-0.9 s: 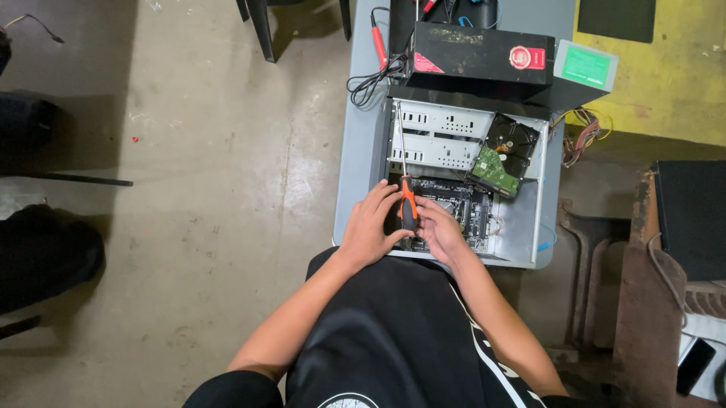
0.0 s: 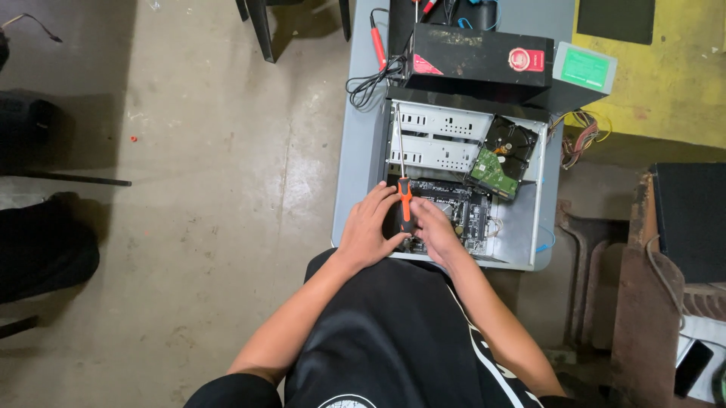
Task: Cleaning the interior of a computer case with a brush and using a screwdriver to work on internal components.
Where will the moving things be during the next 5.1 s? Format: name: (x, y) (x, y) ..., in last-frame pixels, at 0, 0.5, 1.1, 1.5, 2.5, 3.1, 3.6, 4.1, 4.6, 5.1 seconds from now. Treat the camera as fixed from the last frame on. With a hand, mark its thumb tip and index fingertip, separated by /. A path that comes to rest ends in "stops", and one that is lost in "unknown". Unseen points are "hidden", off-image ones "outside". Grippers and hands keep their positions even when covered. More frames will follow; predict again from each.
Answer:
right hand: (413, 205)/(406, 200) (415, 201)/(405, 199) (398, 214)/(409, 199) (406, 206)/(408, 199) (402, 209)/(406, 199) (399, 211)/(405, 198) (398, 215)/(401, 195) (400, 209)/(398, 196) stops

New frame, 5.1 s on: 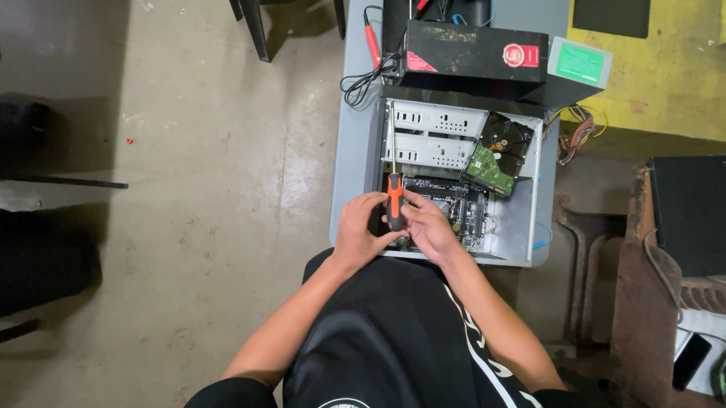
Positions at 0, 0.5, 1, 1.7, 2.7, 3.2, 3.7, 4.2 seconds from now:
right hand: (401, 208)/(395, 189) (401, 205)/(397, 192) (404, 199)/(396, 191) (409, 189)/(400, 183) (393, 205)/(391, 193) stops

